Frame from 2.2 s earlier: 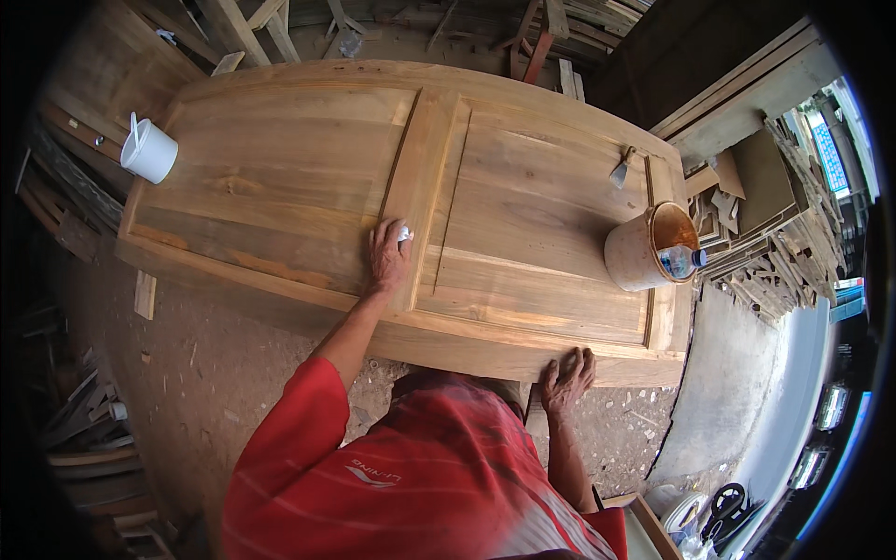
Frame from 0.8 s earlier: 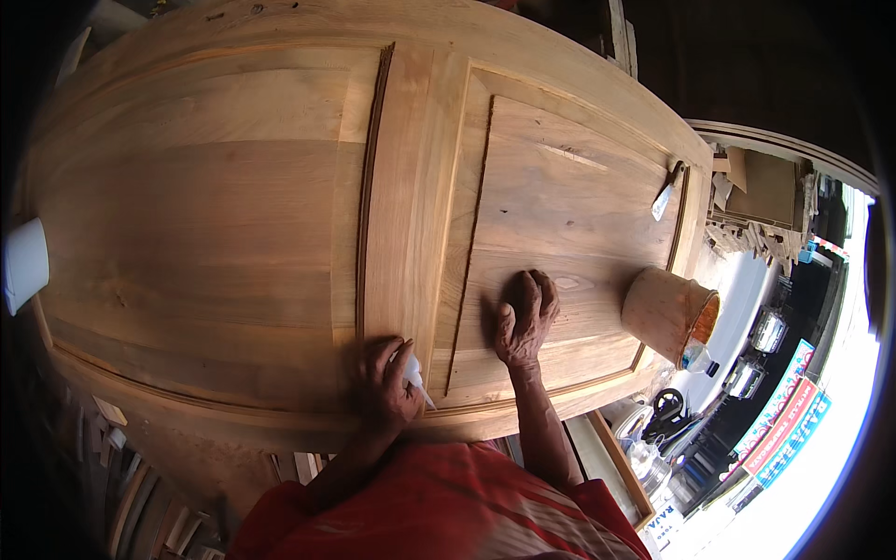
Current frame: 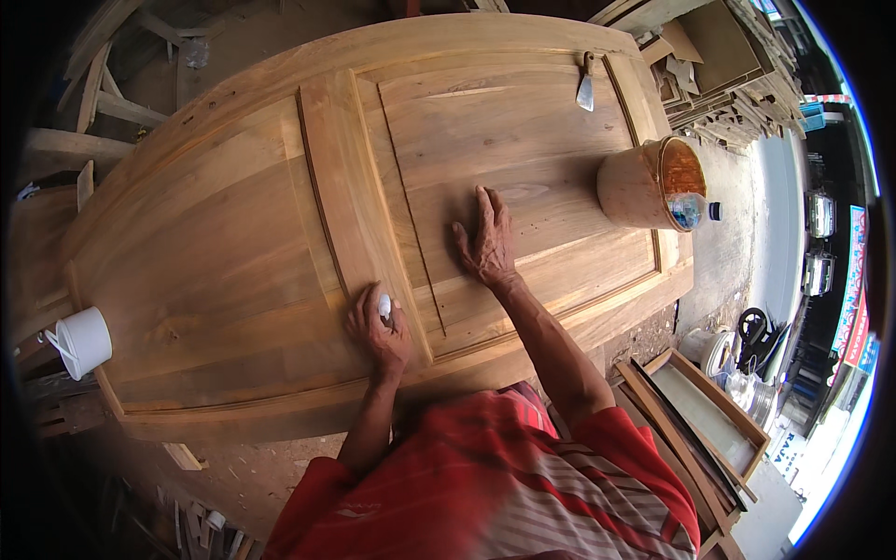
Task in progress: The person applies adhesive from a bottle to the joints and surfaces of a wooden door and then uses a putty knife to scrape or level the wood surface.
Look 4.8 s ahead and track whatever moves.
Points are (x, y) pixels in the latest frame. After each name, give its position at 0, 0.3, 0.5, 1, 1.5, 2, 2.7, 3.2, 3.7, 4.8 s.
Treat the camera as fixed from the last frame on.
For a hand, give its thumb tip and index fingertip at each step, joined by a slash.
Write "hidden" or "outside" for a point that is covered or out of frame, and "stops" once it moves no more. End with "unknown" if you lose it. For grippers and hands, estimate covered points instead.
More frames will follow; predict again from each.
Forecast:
left hand: (393, 305)/(379, 285) (382, 301)/(351, 283) (369, 313)/(336, 306) (506, 279)/(495, 246) (541, 253)/(537, 223) (537, 251)/(533, 224) (533, 246)/(531, 220) (555, 278)/(555, 256) stops
right hand: (456, 223)/(476, 190) (449, 248)/(467, 208) (448, 298)/(455, 254) (690, 219)/(730, 215) (690, 137)/(676, 134) (646, 182)/(640, 179) (724, 174)/(717, 165) (596, 286)/(595, 279) (592, 290)/(595, 278) (576, 302)/(590, 277)

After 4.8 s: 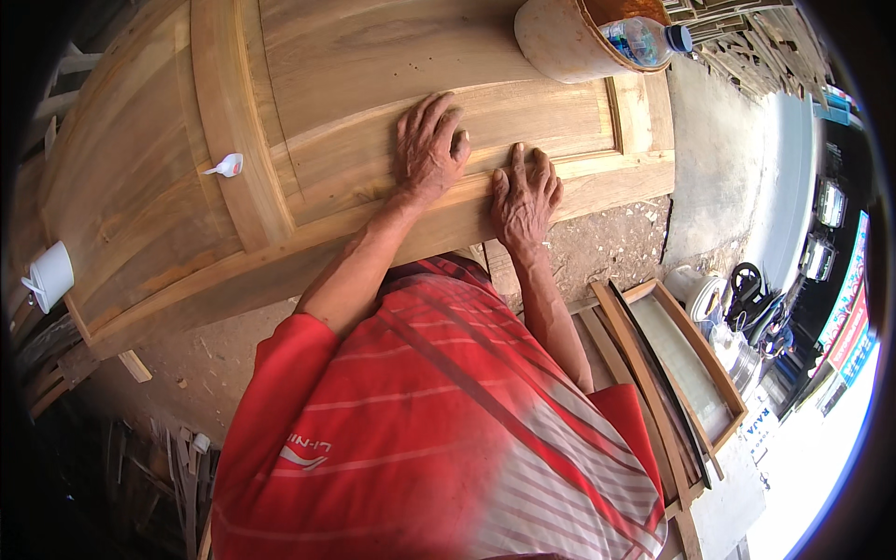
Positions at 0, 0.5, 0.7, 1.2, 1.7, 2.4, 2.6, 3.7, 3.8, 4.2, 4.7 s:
putty knife with wooden handle: hidden hidden hidden hidden hidden hidden hidden outside outside (515, 70) (526, 200)
right hand: (499, 175)/(520, 146) (499, 177)/(520, 148) (490, 179)/(513, 148) (493, 173)/(520, 144) (497, 172)/(524, 143) (490, 172)/(515, 144) (512, 168)/(525, 150) outside outside (559, 60)/(556, 57) (538, 214)/(548, 194)

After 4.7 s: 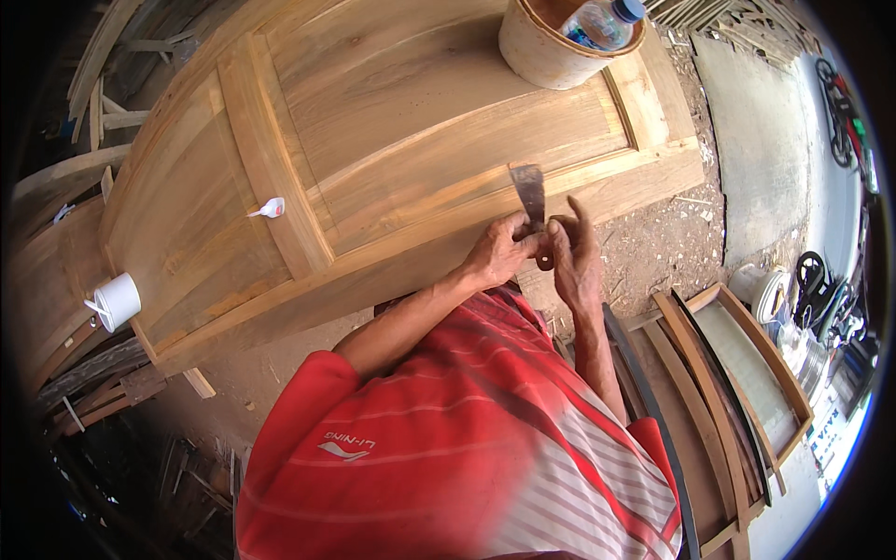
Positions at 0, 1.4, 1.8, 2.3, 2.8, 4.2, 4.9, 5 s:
putty knife with wooden handle: (536, 213) (527, 197) (527, 196) (510, 179) (467, 110) (523, 148) (522, 148) (511, 151)
left hand: (543, 236)/(547, 234) (495, 185)/(509, 158) (492, 187)/(512, 162) (483, 173)/(499, 146) (432, 132)/(415, 98) (441, 125)/(430, 91) stops
right hand: (552, 225)/(563, 204) (534, 225)/(531, 197) (530, 220)/(528, 197) (520, 202)/(520, 175) (485, 130)/(486, 108) (527, 169)/(540, 150) (529, 170)/(543, 146) (526, 159)/(544, 131)

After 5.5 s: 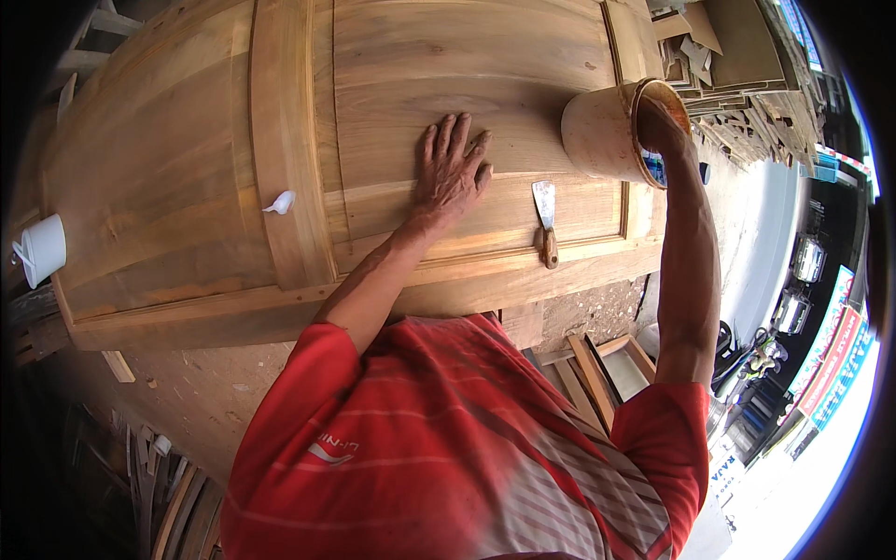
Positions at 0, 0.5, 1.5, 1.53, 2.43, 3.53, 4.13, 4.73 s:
left hand: (481, 166)/(480, 133) (458, 157)/(457, 121) (432, 143)/(441, 123) (433, 143)/(442, 124) (431, 142)/(441, 126) (431, 144)/(439, 126) (430, 142)/(437, 125) (439, 150)/(449, 125)
right hand: (630, 109)/(628, 107) (616, 110)/(612, 101) (464, 172)/(481, 137) (458, 174)/(481, 137) (459, 155)/(486, 120) (454, 168)/(494, 137) (472, 163)/(509, 134) (461, 165)/(491, 132)

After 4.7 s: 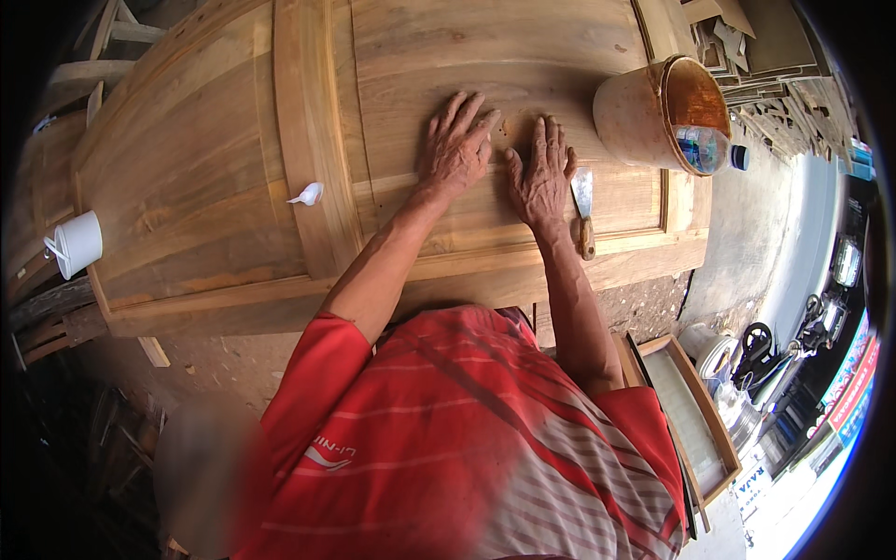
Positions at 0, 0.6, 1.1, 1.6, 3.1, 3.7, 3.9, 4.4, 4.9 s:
left hand: (483, 136)/(493, 110) (483, 137)/(501, 113) (487, 135)/(494, 115) (480, 133)/(490, 114) (478, 135)/(491, 111) (469, 132)/(485, 115) (447, 122)/(458, 100) (429, 112)/(432, 96) (429, 115)/(432, 97)
right hand: (506, 152)/(537, 120) (506, 162)/(533, 128) (490, 162)/(510, 125) (500, 164)/(532, 128) (481, 162)/(510, 122) (483, 158)/(504, 119) (480, 161)/(501, 122) (473, 160)/(491, 120) (475, 165)/(488, 126)

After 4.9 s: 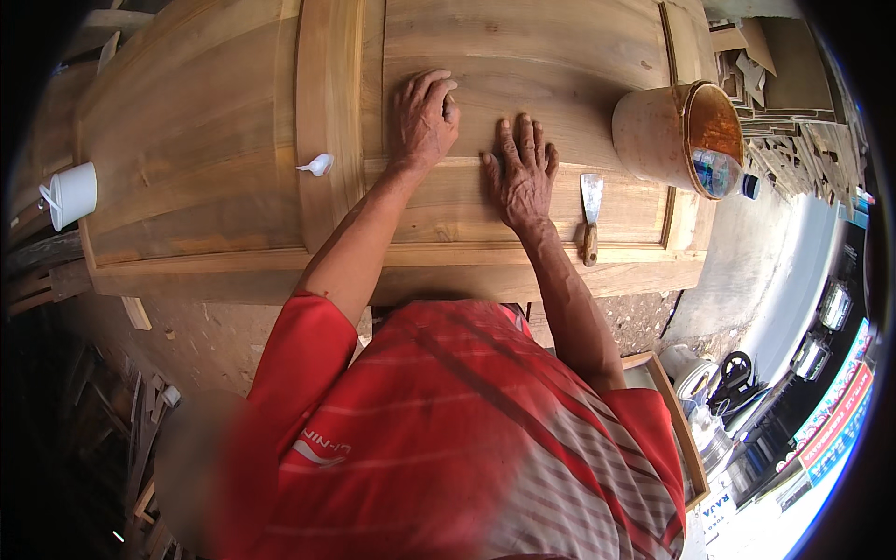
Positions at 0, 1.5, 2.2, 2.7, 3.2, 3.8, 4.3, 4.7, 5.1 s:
left hand: (447, 102)/(453, 85) (447, 103)/(452, 84) (445, 99)/(452, 82) (445, 100)/(450, 86) (445, 100)/(451, 84) (444, 100)/(450, 84) (446, 97)/(452, 84) (443, 98)/(446, 85) (518, 124)/(525, 91)
right hand: (487, 159)/(505, 122) (475, 155)/(515, 111) (471, 148)/(509, 112) (453, 200)/(479, 152) (488, 164)/(532, 128) (510, 157)/(555, 125) (549, 134)/(560, 109) (580, 193)/(607, 175) (573, 228)/(580, 206)

